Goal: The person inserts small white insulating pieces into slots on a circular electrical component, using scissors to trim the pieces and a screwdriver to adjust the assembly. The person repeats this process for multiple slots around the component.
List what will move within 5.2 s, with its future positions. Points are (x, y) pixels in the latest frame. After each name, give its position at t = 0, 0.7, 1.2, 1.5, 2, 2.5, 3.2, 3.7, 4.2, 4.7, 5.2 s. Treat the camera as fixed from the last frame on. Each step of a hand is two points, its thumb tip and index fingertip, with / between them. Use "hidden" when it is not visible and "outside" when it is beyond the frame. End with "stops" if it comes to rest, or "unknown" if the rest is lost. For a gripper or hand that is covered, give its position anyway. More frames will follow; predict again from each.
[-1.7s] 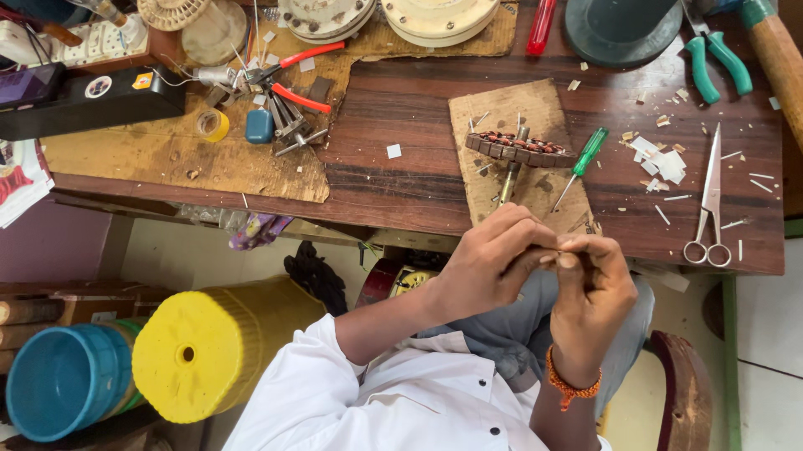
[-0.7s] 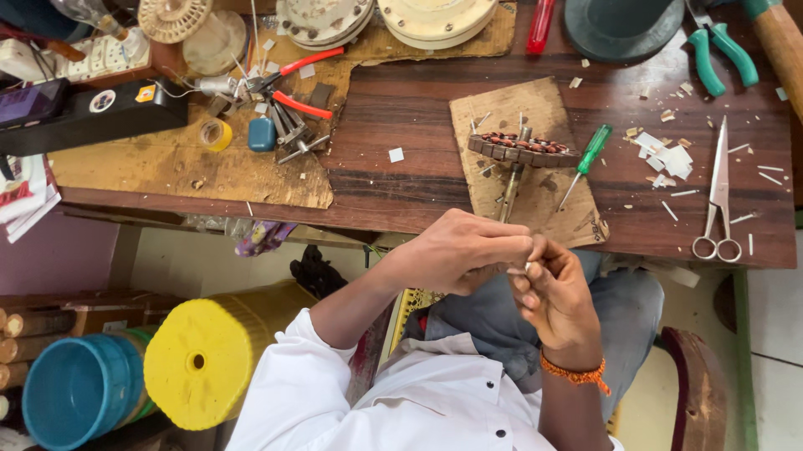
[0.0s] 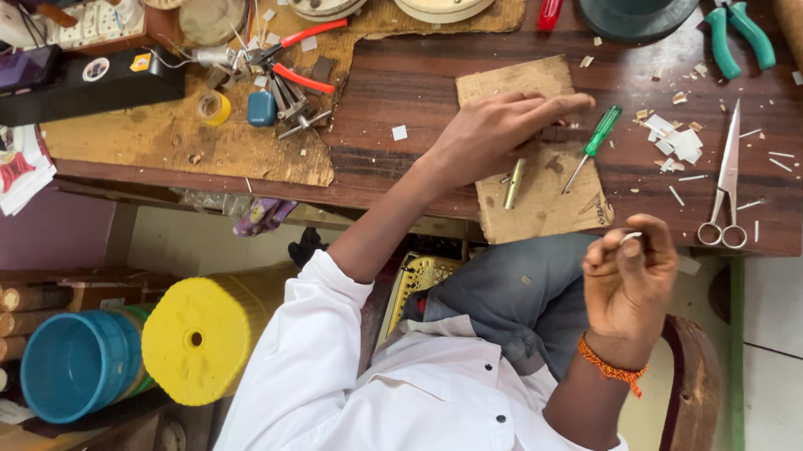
round copper-wound stator with metal shaft: (537, 133) (541, 156) (542, 153) (546, 146) (538, 141) (539, 139) (543, 131) (565, 129) (578, 132) (558, 133) (530, 170)
small white insulating piece: (631, 236) (613, 195) (577, 164) (572, 161) (570, 150) (567, 159) (571, 157) (583, 146) (593, 151) (569, 169) (545, 187)
left hand: (549, 147)/(593, 89) (556, 169)/(577, 120) (558, 175)/(578, 94) (558, 165)/(572, 126) (569, 170)/(592, 109) (556, 162)/(573, 127) (550, 163)/(571, 135) (568, 161)/(574, 145) (574, 163)/(567, 145) (558, 164)/(568, 143) (535, 199)/(552, 141)
right hand: (632, 245)/(633, 228) (613, 191)/(633, 192) (589, 164)/(597, 163) (586, 159)/(583, 150) (583, 150)/(587, 144) (578, 160)/(590, 155) (590, 160)/(595, 152) (600, 148)/(600, 138) (600, 156)/(604, 149) (577, 159)/(580, 156) (534, 188)/(566, 145)

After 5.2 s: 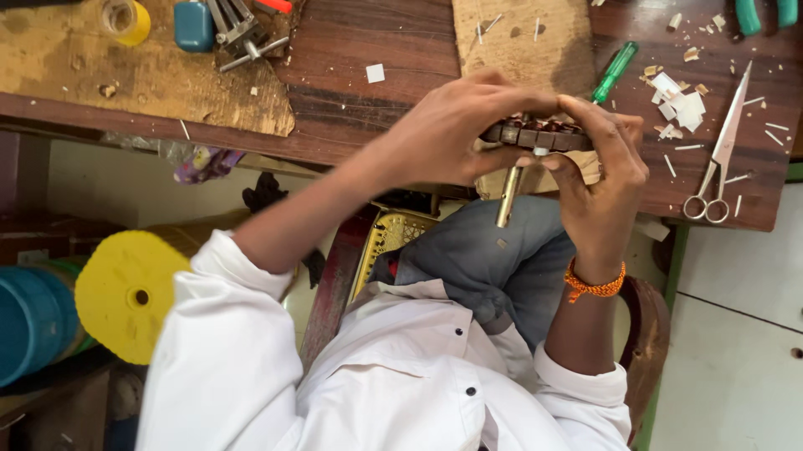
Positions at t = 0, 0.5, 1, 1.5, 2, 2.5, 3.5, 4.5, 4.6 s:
round copper-wound stator with metal shaft: (533, 135) (533, 148) (532, 161) (522, 156) (528, 132) (545, 112) (531, 144) (525, 148) (526, 141)
small white insulating piece: (541, 152) (534, 162) (532, 158) (530, 154) (528, 149) (560, 127) hidden hidden hidden
left hand: (526, 163)/(553, 98) (525, 164)/(524, 121) (527, 180)/(525, 140) (470, 194)/(518, 158) (511, 159)/(532, 113) (546, 154)/(548, 93) (516, 192)/(523, 132) (519, 188)/(523, 142) (517, 185)/(525, 135)
right hand: (529, 153)/(568, 104) (527, 158)/(551, 130) (521, 174)/(548, 143) (521, 177)/(536, 156) (520, 150)/(554, 106) (562, 131)/(585, 105) (537, 155)/(569, 127) (532, 159)/(550, 146) (531, 154)/(556, 137)

